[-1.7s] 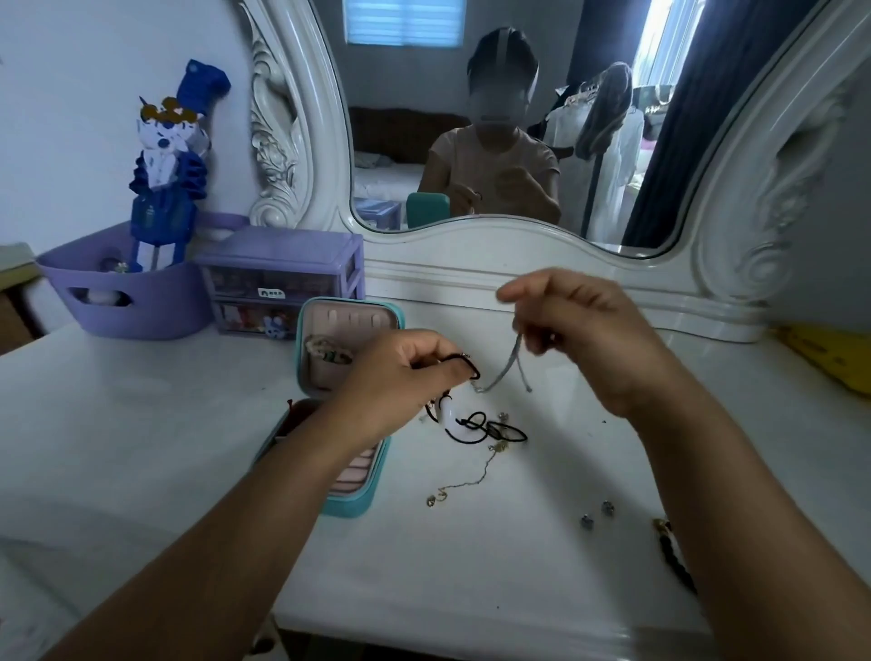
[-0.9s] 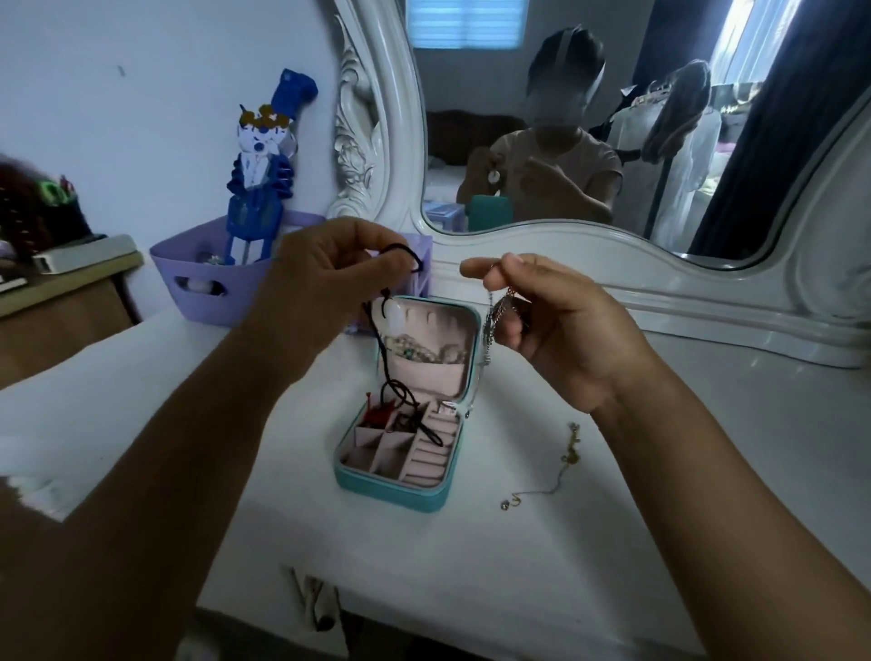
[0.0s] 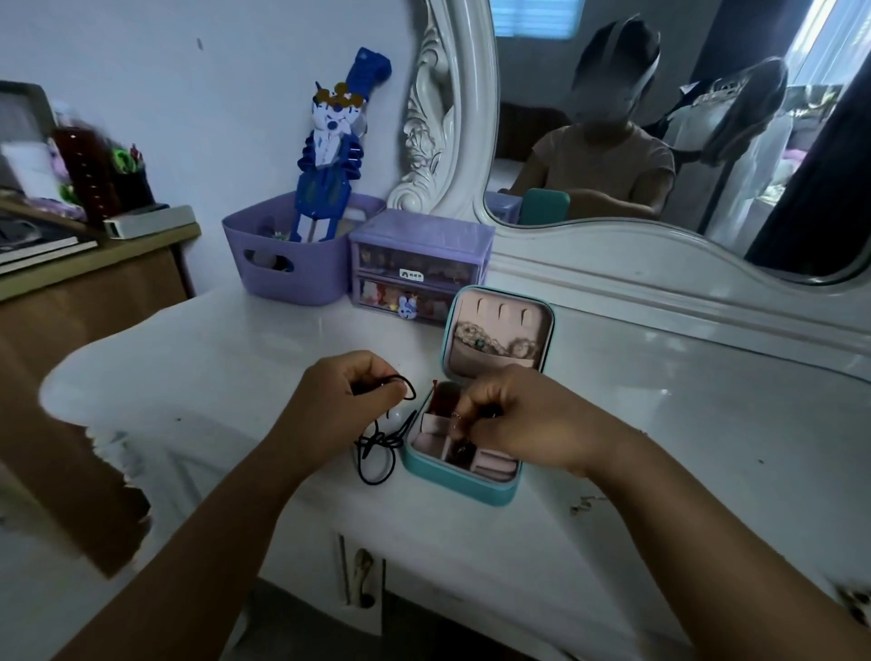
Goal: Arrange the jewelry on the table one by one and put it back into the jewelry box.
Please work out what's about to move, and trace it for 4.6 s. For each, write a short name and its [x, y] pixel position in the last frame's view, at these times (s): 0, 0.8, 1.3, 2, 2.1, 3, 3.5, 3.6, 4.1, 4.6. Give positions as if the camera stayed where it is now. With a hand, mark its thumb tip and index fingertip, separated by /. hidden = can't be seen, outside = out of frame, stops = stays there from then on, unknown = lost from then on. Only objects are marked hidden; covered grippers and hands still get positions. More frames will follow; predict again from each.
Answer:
black cord necklace with white pendant: [385, 429] [430, 357] [471, 308] [465, 335] [456, 344] [483, 372] [464, 364] [463, 358] [475, 368] [471, 372]
left hand: [403, 386]/[403, 389] [455, 301]/[463, 312] [395, 329]/[406, 336] [313, 305]/[301, 324] [322, 311]/[328, 318] [504, 334]/[499, 370] [430, 270]/[455, 296] [447, 293]/[480, 281] [481, 376]/[487, 377] [471, 355]/[483, 364]
right hand: [464, 430]/[444, 436] [443, 356]/[434, 338] [568, 288]/[563, 300] [608, 305]/[594, 304] [584, 306]/[572, 312] [516, 355]/[487, 311] [494, 361]/[497, 371] [492, 368]/[492, 374] [505, 362]/[503, 367] [493, 388]/[487, 380]

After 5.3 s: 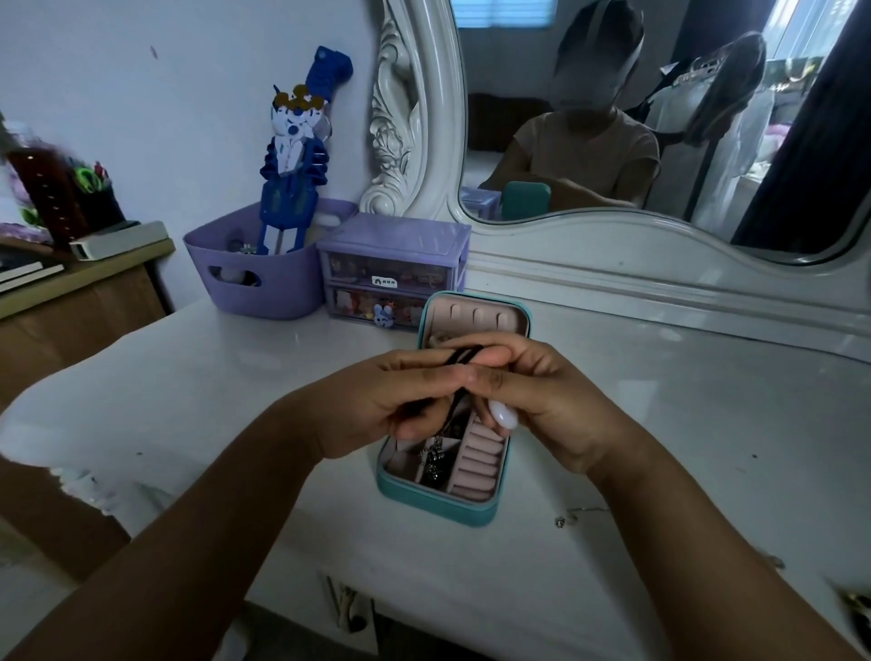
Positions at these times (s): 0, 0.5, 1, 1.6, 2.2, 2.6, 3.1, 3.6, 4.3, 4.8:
black cord necklace with white pendant: [463, 382] [467, 349] [493, 338] [478, 349] [473, 347] [468, 349] [474, 357] [483, 366] stops
teal jewelry box: [455, 416] [455, 416] [455, 416] [458, 416] [460, 413] [461, 419] [473, 426] [464, 426] [453, 414] [453, 414]
left hand: [467, 379]/[510, 362] [451, 310]/[457, 328] [483, 318]/[468, 329] [473, 327]/[466, 339] [464, 308]/[461, 321] [458, 304]/[442, 333] [461, 322]/[437, 354] [478, 323]/[470, 343] [443, 341]/[424, 289] [478, 350]/[456, 298]
right hand: [455, 377]/[447, 360] [481, 333]/[482, 349] [507, 327]/[505, 355] [491, 313]/[496, 317] [496, 317]/[487, 323] [494, 314]/[503, 331] [494, 332]/[500, 349] [493, 340]/[496, 345] [660, 425]/[640, 408] [752, 496]/[735, 486]

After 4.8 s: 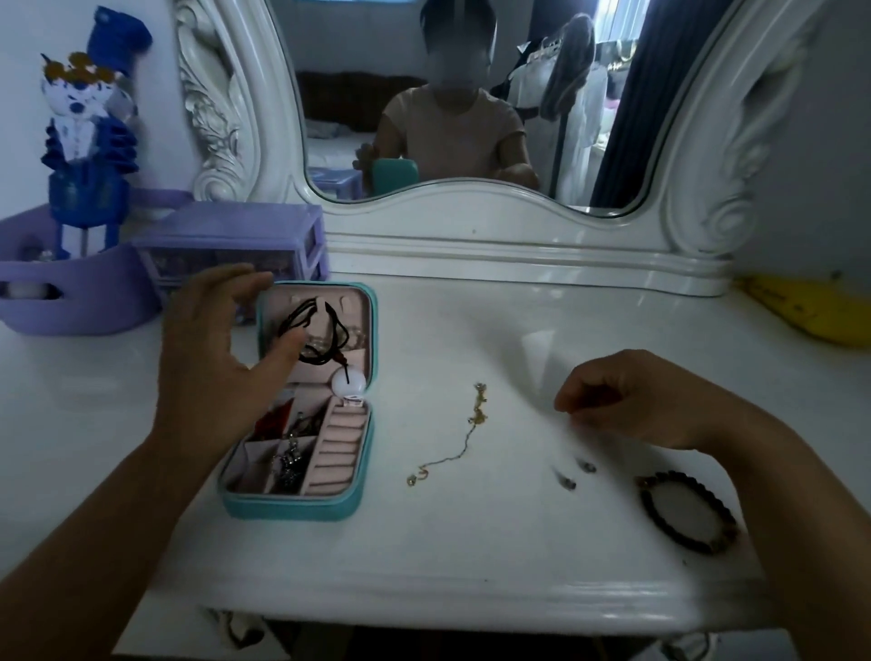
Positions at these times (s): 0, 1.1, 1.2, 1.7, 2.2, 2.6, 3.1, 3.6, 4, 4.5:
thin gold chain: [463, 442] [463, 442] [463, 442] [463, 442] [463, 442] [463, 442] [463, 442] [457, 453] [591, 418] [790, 403]
black and gold bead bracelet: [687, 511] [687, 511] [687, 511] [687, 511] [687, 511] [687, 511] [667, 509] [692, 502] [711, 482] [822, 487]
small silver stud earring: [568, 482] [576, 484] [575, 486] [713, 434] [755, 435] [785, 435] [820, 436] stops
small silver stud earring: [588, 466] [589, 466] [584, 469] [724, 430] [791, 442] [848, 452] outside stops
left hand: [303, 331]/[278, 280] [586, 478]/[580, 482] [585, 482]/[577, 483] [715, 438]/[718, 427] [836, 433]/[837, 426] [773, 402]/[773, 384] [502, 398]/[490, 366] [508, 408]/[513, 383] [603, 389]/[607, 367] [779, 372]/[786, 361]
right hand: [570, 418]/[555, 412] [587, 465]/[578, 458] [585, 462]/[580, 468] [718, 428]/[726, 432] outside [848, 444]/[846, 429] [670, 456]/[629, 426] [687, 454]/[658, 406] [740, 451]/[706, 410] [846, 456]/[835, 442]

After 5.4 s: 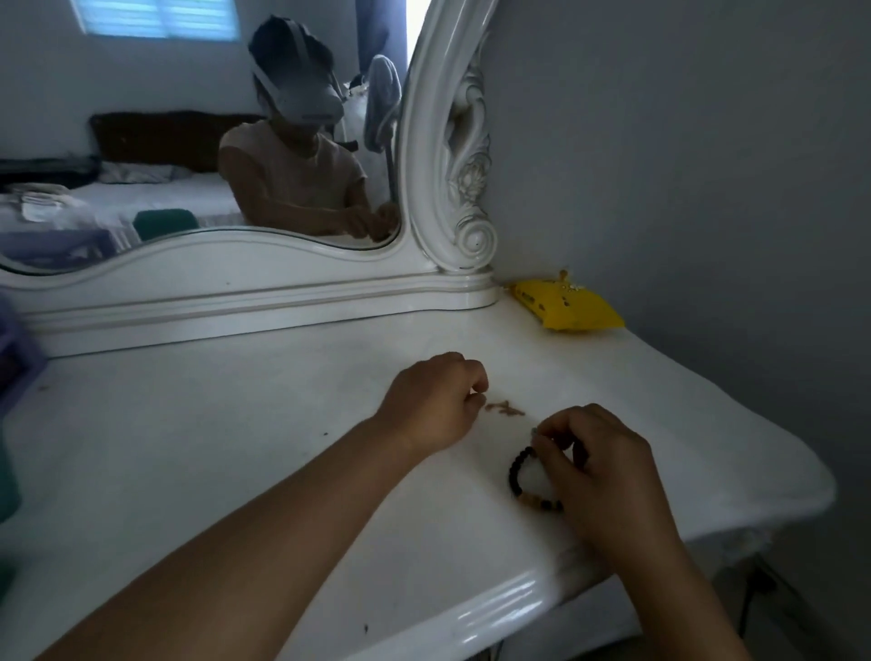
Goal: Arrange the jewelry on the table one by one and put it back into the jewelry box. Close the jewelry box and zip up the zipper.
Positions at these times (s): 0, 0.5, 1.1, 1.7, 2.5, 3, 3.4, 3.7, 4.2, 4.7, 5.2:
teal jewelry box: [7, 491] [7, 491] [7, 491] [152, 488] [246, 483] [236, 489] [257, 482] [257, 486] [260, 494] [239, 479] [231, 480]
thin gold chain: [498, 409] [422, 419] stops
left hand: [484, 386]/[487, 376] [282, 464]/[288, 453] outside [23, 444]/[35, 424] [147, 423]/[166, 432] [161, 490]/[194, 431] [202, 561]/[202, 424] [191, 581]/[219, 428] [188, 581]/[227, 432] [199, 560]/[221, 418] [192, 604]/[196, 417]
right hand: [537, 442]/[538, 444] [289, 482]/[288, 493] outside [154, 399]/[128, 386] [282, 450]/[235, 429] [273, 449]/[236, 452] [294, 436]/[258, 425] [294, 441]/[256, 420] [297, 440]/[276, 456] [242, 525]/[264, 540] [243, 519]/[219, 401]

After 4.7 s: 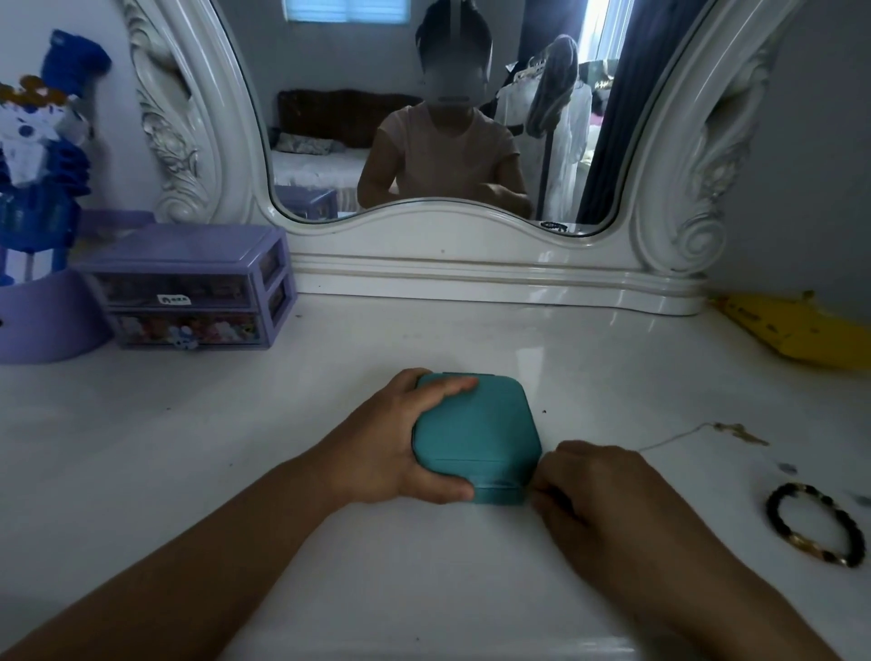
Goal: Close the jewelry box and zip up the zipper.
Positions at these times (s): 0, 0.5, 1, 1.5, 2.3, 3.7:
teal jewelry box: [476, 436] [474, 436] [478, 413] [485, 412] [460, 401] [468, 461]
left hand: [472, 501]/[481, 378] [465, 537]/[494, 373] [446, 449]/[413, 447] [420, 434]/[408, 453] [381, 401]/[365, 415] [401, 409]/[397, 415]
right hand: [536, 483]/[533, 501] [513, 476]/[503, 363] [465, 458]/[502, 333] [472, 451]/[515, 335] [470, 466]/[486, 355] [504, 536]/[458, 379]

